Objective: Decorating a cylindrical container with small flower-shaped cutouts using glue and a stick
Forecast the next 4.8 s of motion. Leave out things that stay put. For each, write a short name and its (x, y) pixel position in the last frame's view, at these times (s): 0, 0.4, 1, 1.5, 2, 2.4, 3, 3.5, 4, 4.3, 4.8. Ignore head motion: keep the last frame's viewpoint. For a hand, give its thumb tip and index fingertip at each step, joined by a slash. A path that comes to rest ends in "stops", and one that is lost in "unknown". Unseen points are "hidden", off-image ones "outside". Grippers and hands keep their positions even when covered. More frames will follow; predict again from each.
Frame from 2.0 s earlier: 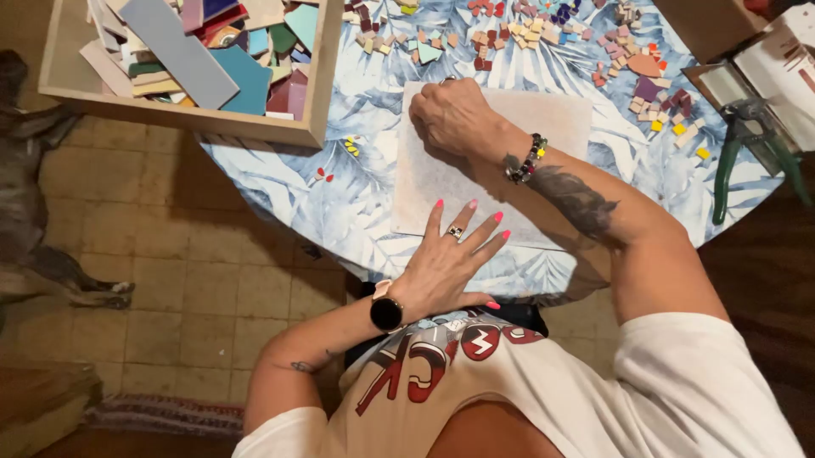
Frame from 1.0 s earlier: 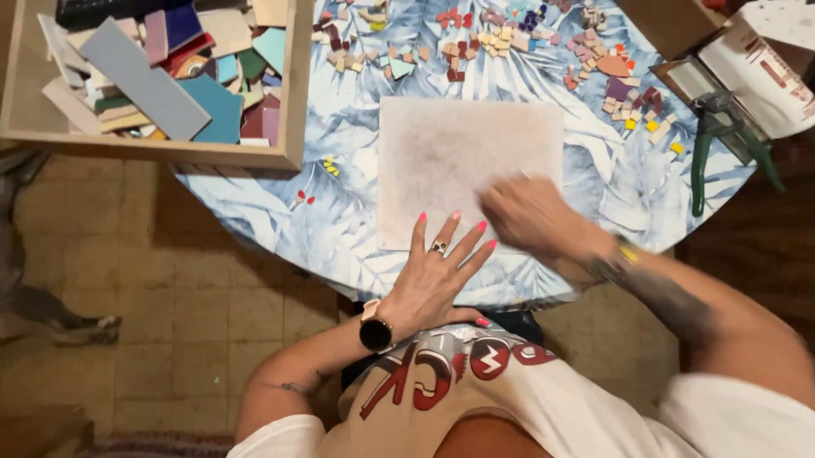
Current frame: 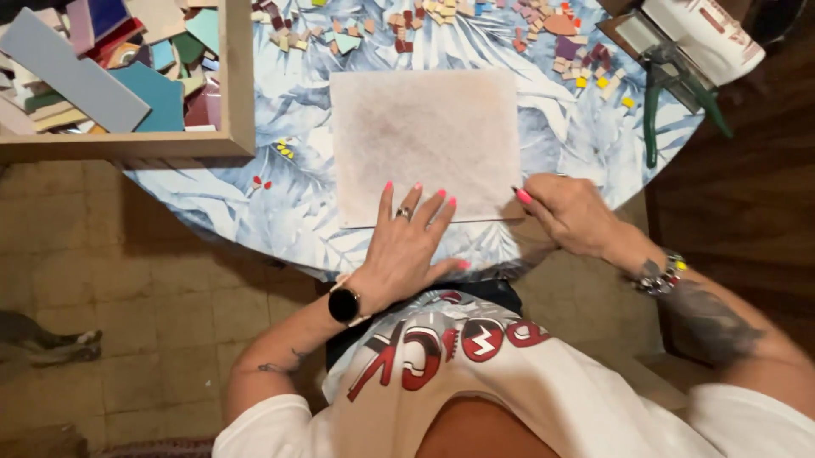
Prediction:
thin black tile strip: (517, 191) (483, 201) (440, 180) (420, 178) (427, 179) (480, 197) (445, 169) (479, 180) (514, 192) (442, 191) (432, 195)
left hand: (463, 266)/(454, 204) (472, 199)/(478, 164) (442, 202)/(429, 198) (429, 198)/(415, 151) (439, 202)/(407, 148) (453, 259)/(445, 210) (450, 259)/(446, 213) (452, 256)/(446, 208) (458, 248)/(454, 198) (455, 225)/(434, 167) (439, 231)/(433, 174)
right hand: (522, 201)/(535, 208) (484, 194)/(486, 208) (442, 171)/(443, 187) (420, 168)/(424, 191) (424, 173)/(440, 191) (486, 205)/(495, 204) (449, 180)/(461, 179) (330, 114)/(343, 107) (518, 203)/(528, 205) (447, 184)/(448, 208) (424, 198)/(433, 217)

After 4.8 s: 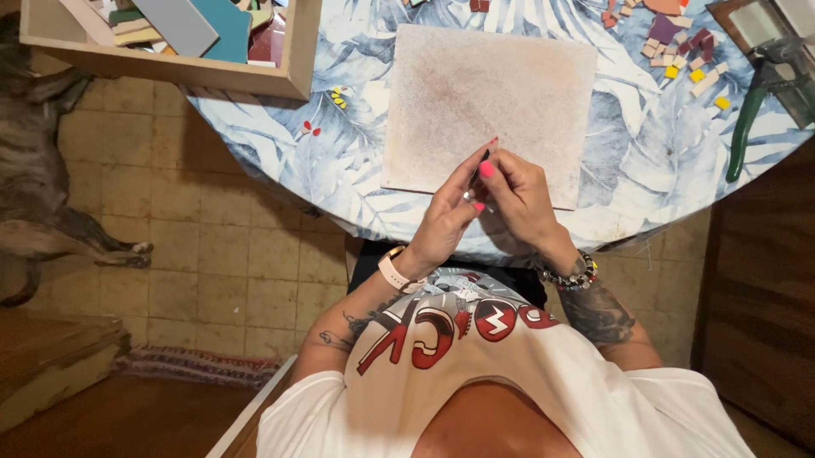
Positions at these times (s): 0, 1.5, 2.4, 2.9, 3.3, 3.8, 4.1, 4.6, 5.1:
thin black tile strip: (481, 165) (485, 176) (481, 175) (476, 166) (425, 116) (429, 113) (422, 112) (424, 113) (467, 145)
left hand: (482, 204)/(487, 143) (492, 203)/(487, 149) (493, 208)/(478, 148) (480, 243)/(481, 194) stops
right hand: (474, 166)/(478, 188) (489, 168)/(489, 192) (488, 175)/(487, 193) (479, 175)/(492, 172) (424, 101)/(431, 99) (436, 107)/(458, 93) (425, 113)/(442, 104) (431, 120)/(443, 112) (473, 159)/(486, 151)

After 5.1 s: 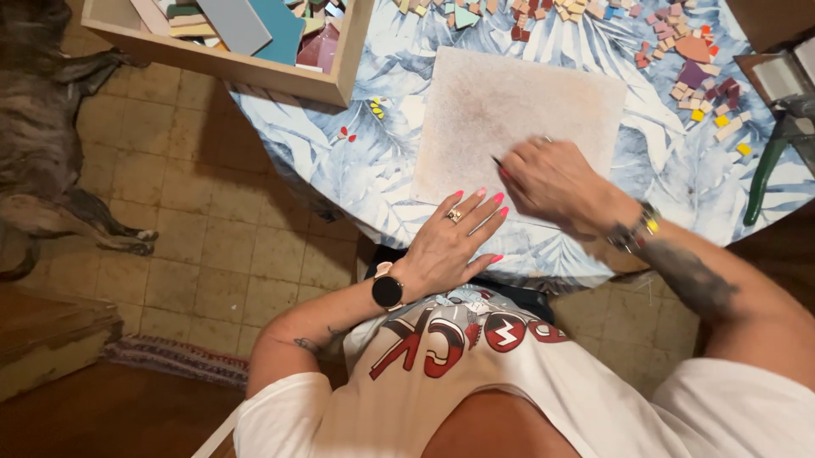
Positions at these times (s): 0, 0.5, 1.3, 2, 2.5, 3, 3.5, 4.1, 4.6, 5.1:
thin black tile strip: (498, 163) (468, 100) (470, 77) (489, 93) (576, 203) (512, 126) (484, 64) (574, 207) (502, 195) (495, 197)
left hand: (498, 257)/(506, 214) (496, 257)/(507, 215) (499, 255)/(509, 214) (495, 253)/(505, 213) (493, 251)/(506, 210) (491, 251)/(504, 210) (495, 252)/(503, 210) (498, 253)/(510, 205) (489, 203)/(506, 169) (498, 180)/(498, 180)
right hand: (502, 177)/(515, 170) (473, 110)/(483, 122) (473, 93)/(485, 96) (496, 99)/(509, 111) (582, 215)/(592, 221) (518, 137)/(526, 142) (498, 77)/(499, 89) (579, 217)/(582, 229) (507, 198)/(504, 220) (498, 203)/(492, 220)

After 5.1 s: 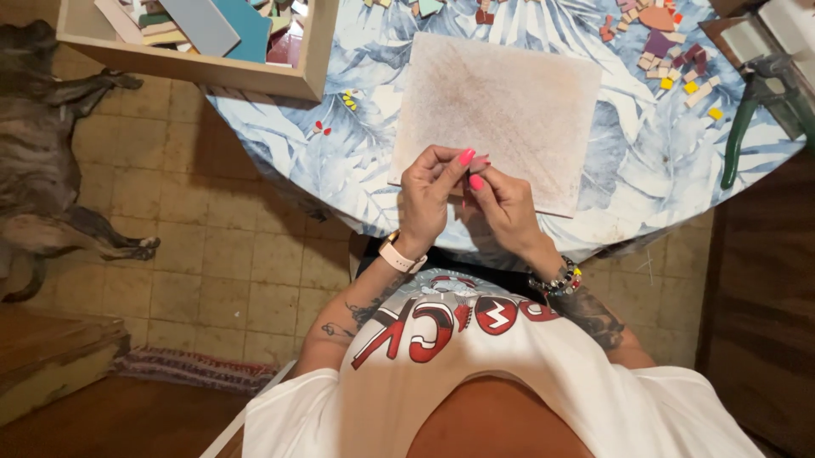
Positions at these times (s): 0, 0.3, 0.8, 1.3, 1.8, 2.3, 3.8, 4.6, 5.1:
thin black tile strip: (470, 173) (469, 171) (468, 176) (471, 173) (473, 173) (475, 174) (483, 180) (494, 160) (494, 143)
left hand: (471, 155)/(472, 156) (462, 149)/(467, 158) (464, 150)/(468, 164) (428, 150)/(471, 154) (412, 154)/(438, 126) (469, 165)/(471, 151) (485, 169)/(496, 161) (478, 230)/(481, 193) (476, 234)/(477, 196)
right hand: (474, 179)/(470, 196) (473, 187)/(467, 202) (470, 205)/(465, 196) (474, 191)/(473, 192) (479, 190)/(475, 194) (479, 195)/(477, 187) (482, 183)/(486, 161) (491, 149)/(500, 140) (487, 149)/(491, 129)

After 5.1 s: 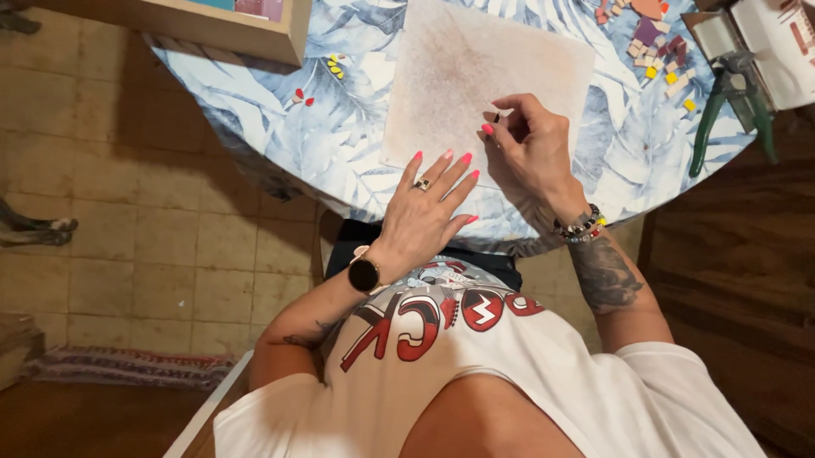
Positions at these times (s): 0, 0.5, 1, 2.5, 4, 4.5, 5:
thin black tile strip: (495, 121) (489, 118) (485, 123) (497, 155) hidden (477, 123) (498, 113)
left hand: (475, 216)/(479, 176) (474, 215)/(479, 178) (470, 213)/(477, 177) (468, 167)/(487, 130) (470, 204)/(475, 164) (501, 119)/(504, 104) (489, 84)/(511, 114)
right hand: (486, 127)/(494, 105) (484, 130)/(488, 109) (483, 128)/(492, 123) (493, 159)/(522, 128) unknown

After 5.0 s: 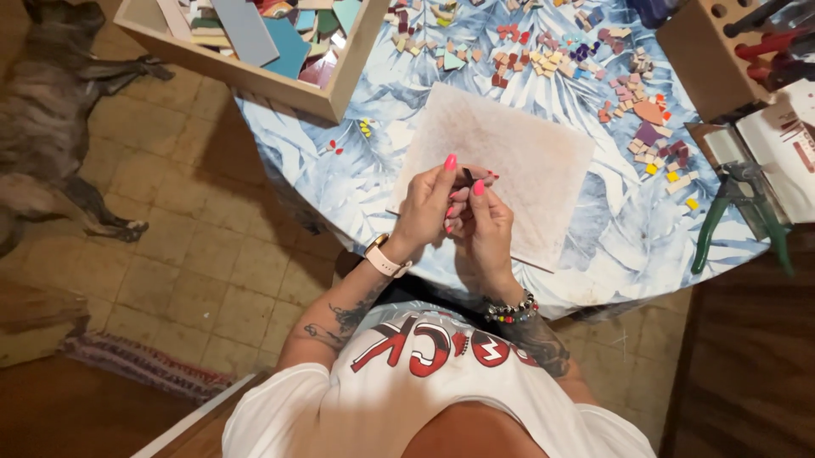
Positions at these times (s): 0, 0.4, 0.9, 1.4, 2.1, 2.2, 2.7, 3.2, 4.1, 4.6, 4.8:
thin black tile strip: (469, 179) (474, 179) (473, 180) (469, 200) (491, 227) (492, 227) (441, 162) (431, 121) (424, 115) (469, 179) (502, 224)
left hand: (457, 154)/(479, 181) (460, 153)/(494, 165) (449, 156)/(489, 166) (480, 174)/(493, 181) (461, 248)/(469, 219) (458, 261)/(467, 233) (450, 263)/(466, 232) (449, 263)/(466, 231) (446, 260)/(460, 225) stops
right hand: (479, 186)/(457, 196) (497, 186)/(454, 192) (514, 191)/(452, 189) (477, 194)/(467, 210) (493, 233)/(506, 236) (497, 237)/(507, 243) (445, 167)/(461, 171) (481, 153)/(501, 174) (432, 121)/(445, 120) (473, 194)/(481, 193) (505, 234)/(514, 236)

